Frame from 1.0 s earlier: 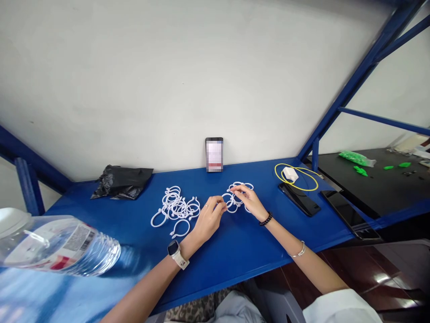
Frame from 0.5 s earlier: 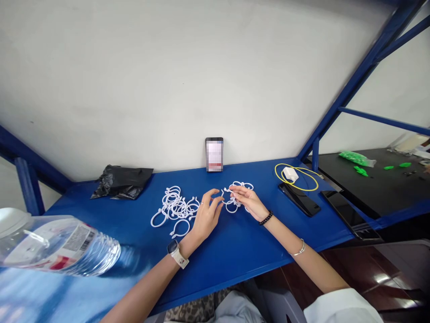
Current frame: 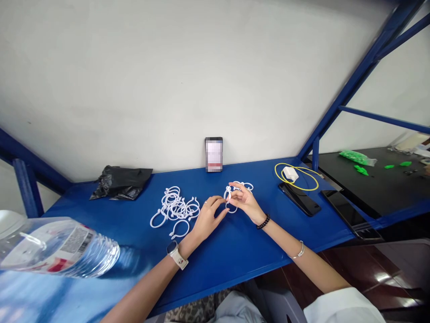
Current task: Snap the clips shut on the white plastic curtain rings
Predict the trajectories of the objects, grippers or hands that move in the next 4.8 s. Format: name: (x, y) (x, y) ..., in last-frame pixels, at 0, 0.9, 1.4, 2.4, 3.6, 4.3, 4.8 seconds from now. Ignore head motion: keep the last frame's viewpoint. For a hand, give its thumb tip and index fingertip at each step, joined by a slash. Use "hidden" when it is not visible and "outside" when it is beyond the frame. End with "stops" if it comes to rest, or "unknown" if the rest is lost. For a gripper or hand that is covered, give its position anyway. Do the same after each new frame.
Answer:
white plastic curtain ring: (228, 194) (225, 199) (222, 197) (223, 203) (238, 199) (238, 200) hidden
white plastic curtain ring: hidden hidden hidden hidden (201, 205) (209, 207) (220, 213)
left hand: (227, 209)/(228, 202) (222, 206)/(226, 206) (223, 202)/(222, 196) (225, 204)/(219, 199) (213, 205)/(224, 200) (210, 206)/(216, 204) (217, 212)/(223, 209)
right hand: (230, 200)/(229, 184) (231, 192)/(230, 193) (230, 196)/(228, 192) (231, 197)/(230, 197) (235, 192)/(233, 193) (235, 192)/(232, 193) (220, 216)/(222, 213)

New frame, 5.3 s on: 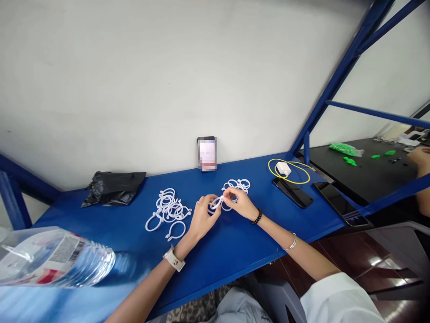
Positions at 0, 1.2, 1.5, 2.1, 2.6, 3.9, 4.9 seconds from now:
white plastic curtain ring: (216, 203) (215, 205) (214, 207) (220, 196) (221, 192) hidden hidden
white plastic curtain ring: hidden (209, 200) (207, 200) (182, 192) (185, 189) (188, 193) hidden
white plastic curtain ring: hidden hidden hidden hidden hidden (214, 207) (217, 193)
left hand: (219, 205)/(219, 201) (211, 194)/(212, 190) (210, 198)/(208, 189) (192, 197)/(195, 189) (201, 197)/(196, 181) (219, 201)/(220, 207) (216, 192)/(217, 197)
right hand: (222, 199)/(224, 201) (224, 203)/(224, 204) (224, 204)/(223, 206) (229, 194)/(230, 196) (231, 192)/(231, 194) (224, 200)/(225, 207) (225, 199)/(223, 185)

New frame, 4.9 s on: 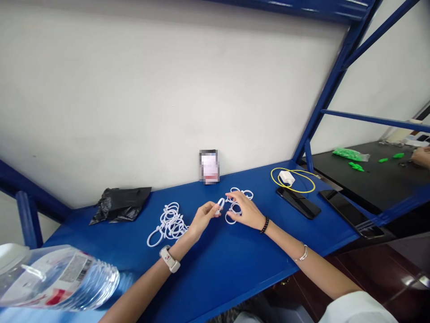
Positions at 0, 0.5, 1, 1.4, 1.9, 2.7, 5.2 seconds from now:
white plastic curtain ring: (220, 205) (227, 213) (218, 212) (216, 212) (218, 217) (220, 214) hidden
left hand: (219, 204)/(221, 209) (225, 212)/(227, 212) (222, 209)/(219, 208) (220, 211)/(216, 209) (227, 216)/(225, 215) (220, 204)/(219, 220) unknown
right hand: (229, 211)/(226, 197) (222, 218)/(219, 207) (224, 214)/(215, 208) (224, 210)/(226, 214) (227, 212)/(228, 216) (224, 208)/(228, 220) (191, 235)/(186, 244)

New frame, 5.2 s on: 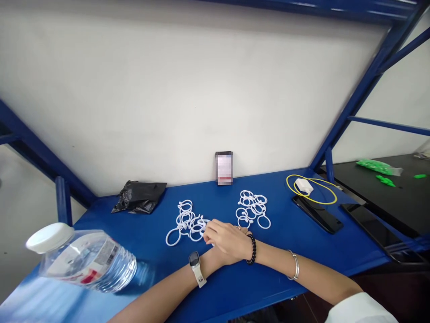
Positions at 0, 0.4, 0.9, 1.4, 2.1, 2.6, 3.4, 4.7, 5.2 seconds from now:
white plastic curtain ring: (205, 231) (223, 218) (227, 207) (223, 209) (223, 210) (230, 208) (227, 207) (239, 204) (244, 196)
right hand: (204, 235)/(199, 243) (224, 208)/(222, 208) (233, 203)/(232, 204) (228, 209)/(223, 205) (232, 204)/(225, 208) (233, 202)/(232, 211) (234, 201)/(234, 206) (241, 197)/(247, 206) (246, 195)/(248, 200)

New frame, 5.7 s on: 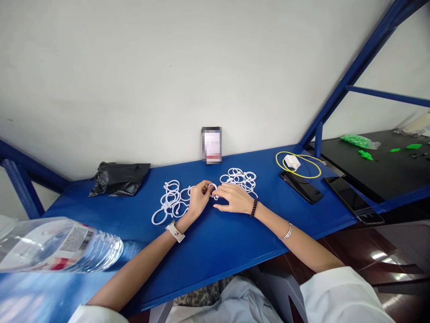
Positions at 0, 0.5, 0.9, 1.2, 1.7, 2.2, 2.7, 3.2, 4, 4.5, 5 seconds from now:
white plastic curtain ring: (213, 190) (215, 181) (213, 189) (213, 188) (213, 190) (215, 188) (241, 174) hidden hidden hidden hidden
white plastic curtain ring: hidden hidden hidden hidden (193, 191) (193, 191) (194, 188) (210, 190) (217, 196) (221, 191) (222, 190)
white plastic curtain ring: hidden hidden hidden hidden (185, 194) (185, 194) (185, 194) (196, 192) hidden hidden hidden
left hand: (213, 185)/(214, 188) (216, 185)/(215, 178) (219, 189)/(217, 192) (216, 186)/(214, 195) (217, 187)/(214, 196) (219, 188)/(218, 192) (203, 193)/(209, 182) (209, 196)/(220, 188) (219, 194)/(222, 185) (213, 196)/(221, 186) (217, 193)/(219, 188)
right hand: (215, 204)/(213, 197) (220, 186)/(216, 186) (220, 187)/(215, 190) (220, 183)/(220, 187) (221, 181)/(225, 195) (220, 183)/(227, 194) (240, 170)/(244, 178) (226, 185)/(228, 189) (222, 189)/(225, 193) (226, 185)/(227, 186) (228, 186)/(223, 184)

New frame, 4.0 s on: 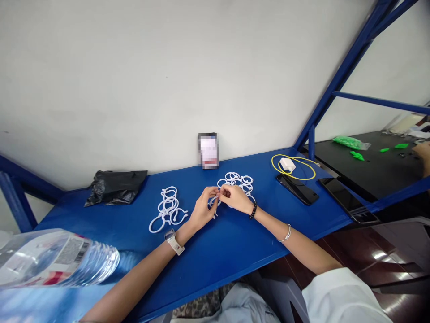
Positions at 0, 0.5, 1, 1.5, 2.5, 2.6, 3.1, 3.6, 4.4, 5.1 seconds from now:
white plastic curtain ring: (214, 201) (218, 196) (219, 195) (216, 188) (212, 190) (212, 191) (211, 196) (211, 196) (232, 182) hidden
white plastic curtain ring: hidden hidden hidden hidden hidden hidden (204, 191) (204, 191) (206, 191) (211, 196)
left hand: (216, 199)/(219, 190) (210, 201)/(218, 191) (215, 198)/(217, 193) (210, 193)/(212, 192) (207, 188)/(212, 196) (206, 188)/(212, 196) (218, 196)/(216, 197) (218, 196)/(213, 201) (208, 193)/(209, 194) (213, 191)/(216, 193)
right hand: (219, 195)/(222, 198) (223, 190)/(224, 191) (225, 191)/(220, 189) (229, 179)/(223, 180) (220, 186)/(216, 182) (219, 187)/(217, 186) (218, 190)/(219, 192) (218, 190)/(221, 193) (229, 179)/(228, 183) (217, 191)/(216, 192)

